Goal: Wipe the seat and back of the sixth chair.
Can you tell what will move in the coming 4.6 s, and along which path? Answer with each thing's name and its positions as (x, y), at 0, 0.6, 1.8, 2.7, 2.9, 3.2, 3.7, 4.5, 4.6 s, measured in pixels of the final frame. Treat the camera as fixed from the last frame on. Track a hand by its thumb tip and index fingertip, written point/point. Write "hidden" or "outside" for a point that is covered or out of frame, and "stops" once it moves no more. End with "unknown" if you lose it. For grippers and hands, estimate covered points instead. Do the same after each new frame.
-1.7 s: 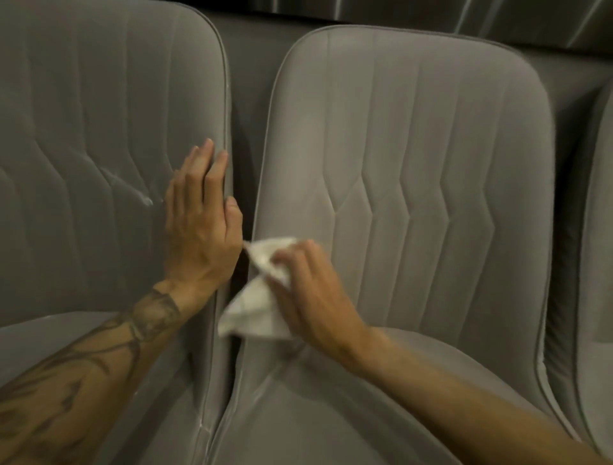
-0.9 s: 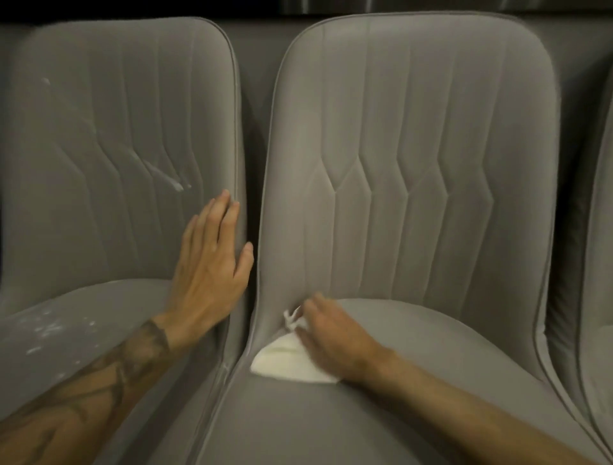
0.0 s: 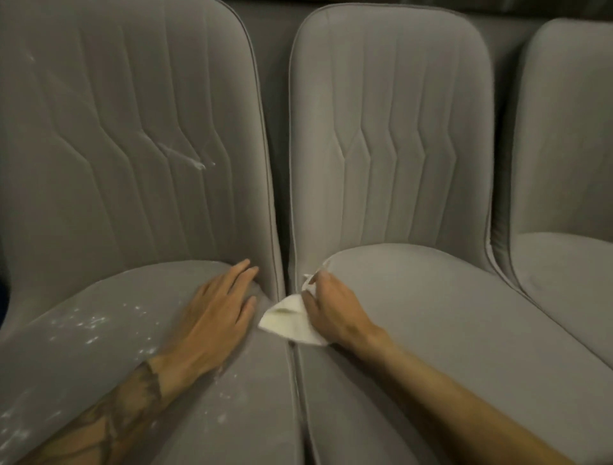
white cleaning cloth: (295, 317) (184, 366) (208, 290) (227, 311) (176, 322) (222, 316) (193, 310) (99, 338) (107, 314)
left hand: (252, 297)/(254, 269) (164, 325)/(176, 320) (61, 307)/(76, 307) (30, 328)/(60, 316) (31, 328)/(59, 316) (25, 330)/(60, 319) (30, 326)/(55, 314) (16, 323)/(49, 302) (13, 323)/(48, 302)
right hand: (308, 287)/(314, 283) (202, 330)/(221, 328) (219, 269)/(231, 265) (230, 294)/(245, 288) (179, 304)/(196, 296) (227, 298)/(242, 291) (198, 289)/(214, 281) (102, 311)/(118, 300) (111, 289)/(127, 282)

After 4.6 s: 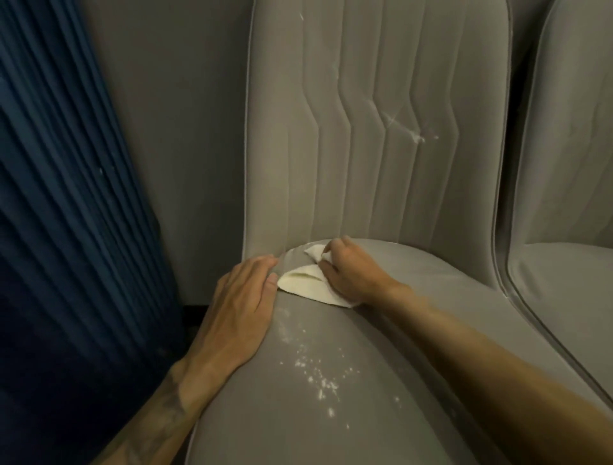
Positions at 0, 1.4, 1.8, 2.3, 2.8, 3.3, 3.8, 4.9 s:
white cleaning cloth: (312, 281) (280, 341) (284, 359) (334, 352) (399, 323) (457, 304) (450, 325) (320, 395)
left hand: (270, 276)/(277, 261) (245, 278)/(255, 259) (253, 283)/(253, 262) (254, 286)/(252, 261) (255, 287)/(253, 262) (262, 287)/(259, 262) (260, 288)/(253, 264) (255, 288)/(251, 261)
right hand: (322, 256)/(328, 251) (276, 316)/(280, 305) (289, 322)/(292, 308) (337, 320)/(339, 308) (400, 297)/(401, 287) (452, 281)/(454, 274) (450, 300)/(453, 291) (316, 351)/(319, 333)

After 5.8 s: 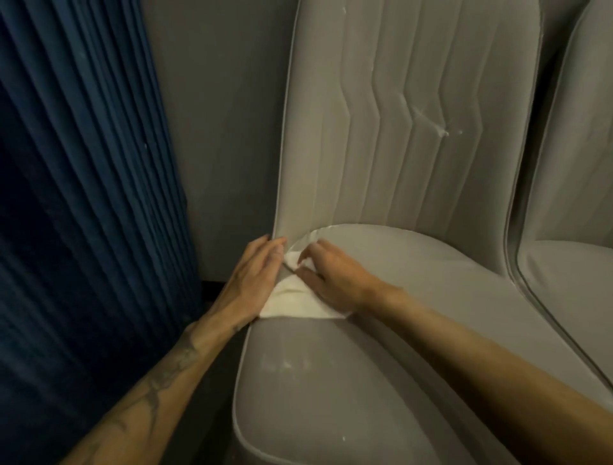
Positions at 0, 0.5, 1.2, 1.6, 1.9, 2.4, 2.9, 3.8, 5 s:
white cleaning cloth: (294, 293) (270, 307) (267, 359) (264, 393) (267, 415) (311, 457) (317, 453) (427, 401) (553, 422)
left hand: (275, 247)/(283, 238) (273, 247)/(285, 234) (284, 233)/(296, 217) (282, 240)/(294, 220) (279, 246)/(288, 226) (282, 250)/(283, 236) (286, 254)/(285, 240) (307, 270)/(302, 266) (306, 271)/(300, 265)
right hand: (297, 265)/(304, 258) (267, 274)/(273, 263) (258, 314)/(258, 301) (255, 341)/(255, 327) (260, 360)/(263, 341) (307, 400)/(310, 375) (322, 390)/(331, 378) (443, 364)/(451, 360) (562, 394)/(573, 390)

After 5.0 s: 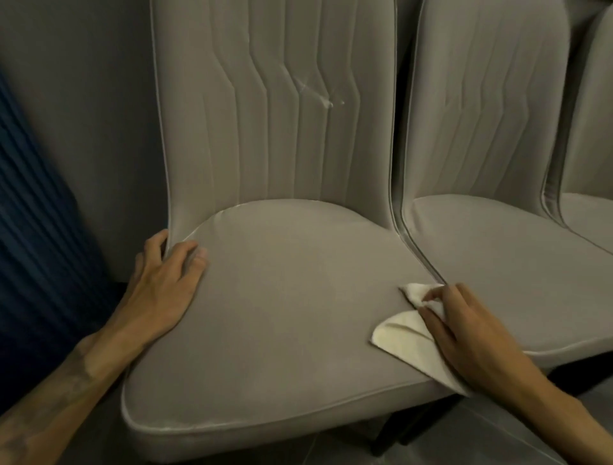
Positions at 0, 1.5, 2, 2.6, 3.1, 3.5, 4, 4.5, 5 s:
white cleaning cloth: (416, 337) (399, 274) (425, 328) (275, 398) (191, 427) (126, 424) (122, 398) (124, 319) (134, 311)
left hand: (202, 250)/(201, 246) (193, 256)/(193, 250) (193, 258)/(190, 251) (193, 261)/(189, 250) (190, 257)/(190, 252) (185, 252)/(193, 252) (150, 266)/(164, 248) (180, 194)/(187, 161) (180, 195)/(186, 162)
right hand: (421, 313)/(429, 308) (406, 262)/(417, 263) (451, 316)/(463, 326) (313, 376)/(319, 378) (228, 404)/(238, 395) (130, 398)/(170, 395) (122, 374)/(138, 372) (128, 306)/(136, 305) (149, 279)/(158, 281)

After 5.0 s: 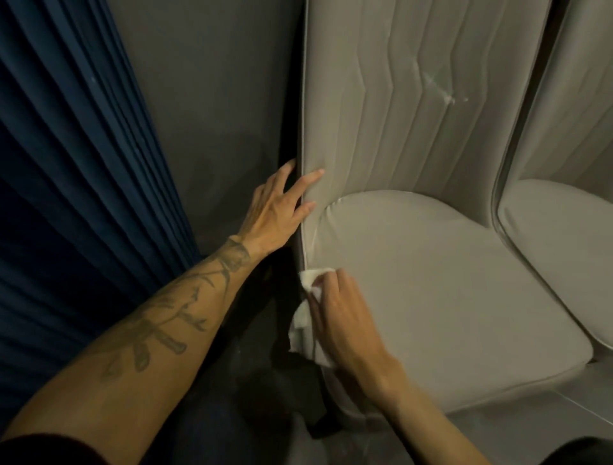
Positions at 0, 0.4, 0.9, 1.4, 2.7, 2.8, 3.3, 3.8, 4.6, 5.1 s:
white cleaning cloth: (308, 319) (326, 260) (419, 209) (369, 205) (322, 259) (334, 231) (331, 224) (336, 214) (323, 246) (312, 312)
right hand: (314, 290)/(321, 292) (343, 242)/(349, 243) (440, 201)/(443, 203) (385, 200)/(380, 193) (330, 239)/(322, 235) (342, 217)/(336, 212) (337, 209)/(338, 206) (339, 208)/(339, 202) (323, 237)/(322, 233) (309, 291)/(301, 286)

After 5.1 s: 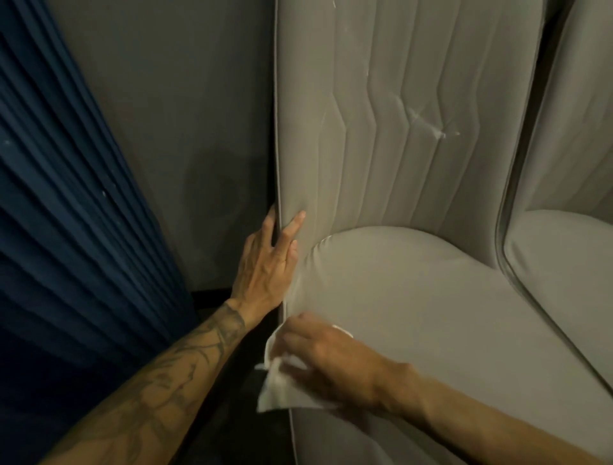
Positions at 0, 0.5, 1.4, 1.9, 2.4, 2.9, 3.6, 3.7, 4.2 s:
white cleaning cloth: (285, 377) (339, 209) outside outside (444, 78) (421, 129) (412, 165) (421, 143) (422, 67)
left hand: (293, 241)/(298, 210) (313, 185)/(306, 149) (326, 23)/outside (325, 28)/outside (323, 27)/outside stops
right hand: (281, 351)/(275, 344) (344, 207)/(341, 198) outside outside (456, 67)/(466, 56) (427, 130)/(436, 112) (413, 178)/(412, 156) (428, 143)/(434, 123) (435, 53)/(442, 41)

